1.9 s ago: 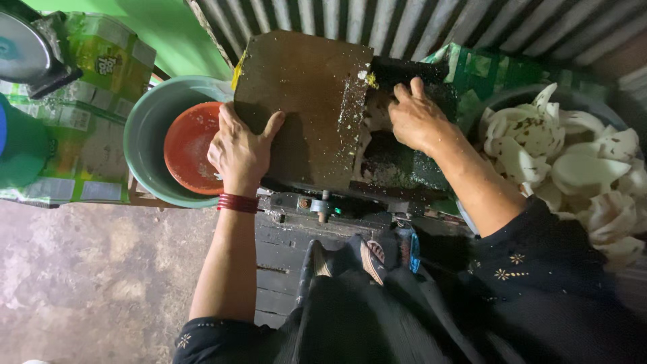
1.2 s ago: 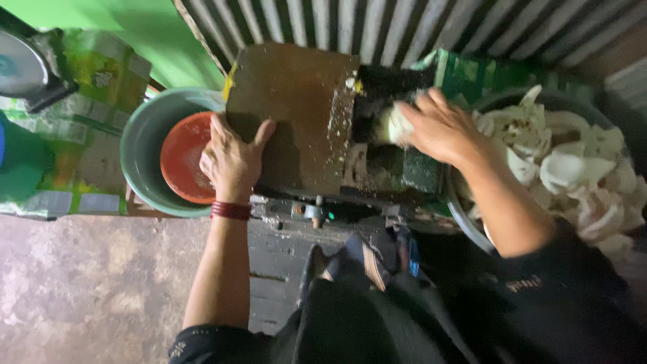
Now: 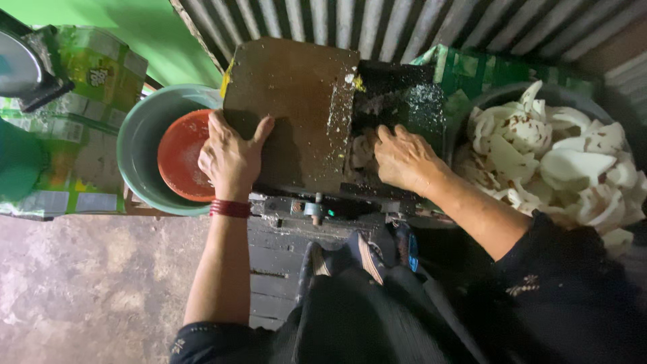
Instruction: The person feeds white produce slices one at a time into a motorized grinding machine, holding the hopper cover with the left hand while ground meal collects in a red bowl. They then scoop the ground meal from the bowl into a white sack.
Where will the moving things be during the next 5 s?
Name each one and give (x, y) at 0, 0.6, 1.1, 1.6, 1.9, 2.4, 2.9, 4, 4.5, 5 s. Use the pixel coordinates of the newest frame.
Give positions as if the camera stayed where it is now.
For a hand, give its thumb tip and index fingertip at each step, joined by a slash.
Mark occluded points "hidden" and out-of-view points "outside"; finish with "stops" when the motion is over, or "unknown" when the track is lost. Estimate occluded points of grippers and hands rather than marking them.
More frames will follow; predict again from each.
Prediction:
white produce slice: (363, 150) (364, 164) (363, 162) (362, 155) (361, 146) (359, 145) (359, 147) (356, 150) (358, 150) hidden
right hand: (387, 161)/(387, 155) (382, 174)/(385, 158) (380, 175)/(384, 154) (381, 165)/(386, 153) (386, 156)/(390, 151) (379, 154)/(374, 145) (384, 157)/(385, 147) (382, 158)/(381, 155) (383, 150)/(383, 152) (378, 153)/(377, 154)

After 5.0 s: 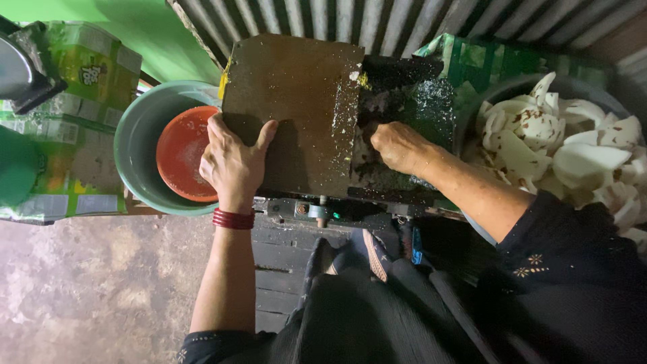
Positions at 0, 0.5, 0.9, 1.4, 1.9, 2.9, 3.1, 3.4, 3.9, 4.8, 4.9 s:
rounded brown-speckled white slice: (540, 127) (540, 127) (540, 127) (540, 127) (540, 127) (376, 130) (375, 128) (373, 129) (369, 130) (370, 159) (368, 158)
right hand: (388, 148)/(387, 149) (380, 146)/(382, 150) (387, 135)/(384, 137) (548, 150)/(553, 113) (544, 150)/(547, 122) (389, 151)/(394, 110) (390, 146)/(392, 110) (398, 147)/(401, 129) (393, 150)/(400, 139) (390, 180)/(393, 152) (391, 181)/(396, 158)

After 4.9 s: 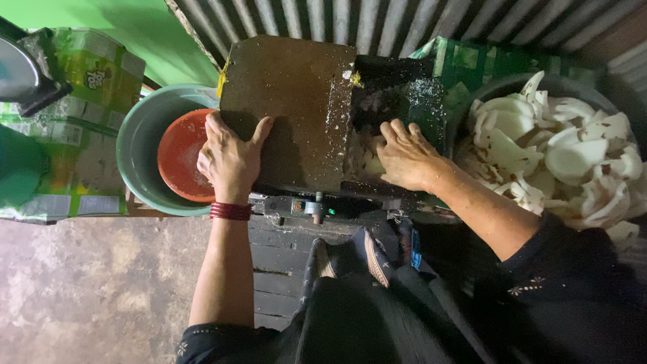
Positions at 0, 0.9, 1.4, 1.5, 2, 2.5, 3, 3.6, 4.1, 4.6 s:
rounded brown-speckled white slice: (366, 159) (367, 153) (363, 148) (363, 148) (362, 144) (363, 139) (364, 139) (361, 138) stops
right hand: (387, 180)/(393, 157) (395, 169)/(394, 144) (387, 161)/(390, 143) (387, 160)/(390, 141) (390, 153)/(391, 148) (386, 146)/(386, 142) (387, 147)/(390, 140) (385, 148)/(387, 143) (379, 144)/(380, 143) (377, 142)/(377, 135)

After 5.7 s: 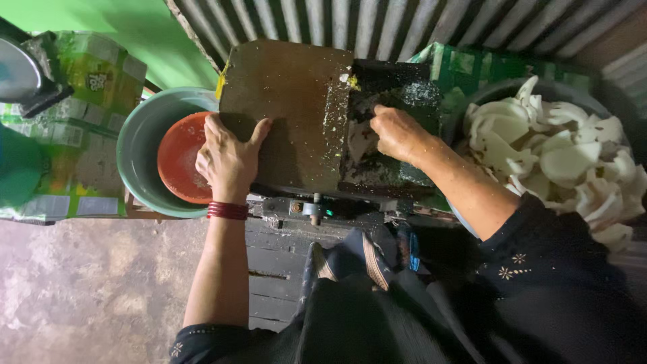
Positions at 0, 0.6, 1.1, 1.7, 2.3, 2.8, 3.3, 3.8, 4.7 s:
broad angular white slice: (506, 155) (506, 155) (506, 155) (506, 155) (506, 155) (492, 130) (480, 108) (359, 121) (365, 119)
right hand: (386, 137)/(384, 135) (381, 137)/(380, 137) (373, 133)/(375, 137) (376, 141)/(376, 143) (368, 141)/(369, 144) (492, 140)/(494, 117) (504, 117)/(496, 97) (375, 115)/(370, 110) (388, 123)/(380, 114)

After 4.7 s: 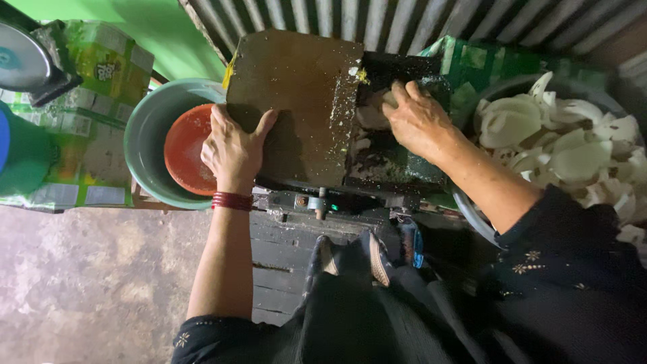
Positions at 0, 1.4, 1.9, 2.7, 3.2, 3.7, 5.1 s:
broad angular white slice: (374, 113) (371, 118) (368, 120) (369, 120) (367, 125) hidden hidden
right hand: (397, 118)/(389, 108) (396, 119)/(397, 119) (389, 126)/(391, 126) (392, 121)/(393, 118) (386, 125)/(387, 124) (379, 123)/(382, 127) (380, 129)/(384, 133)

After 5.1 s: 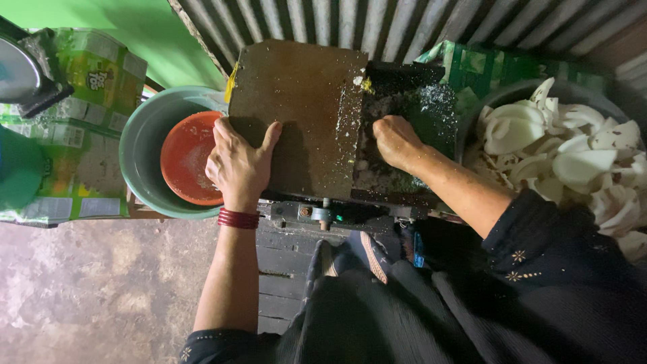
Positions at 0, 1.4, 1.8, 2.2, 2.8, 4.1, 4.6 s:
curved white produce slice: hidden (389, 125) (384, 136) (374, 131) (371, 134) stops
right hand: (383, 136)/(386, 140) (407, 116)/(398, 96) (391, 145)/(383, 108) (394, 146)/(386, 124) (388, 155)/(392, 153) (387, 141)/(388, 122) (390, 141)/(391, 134)

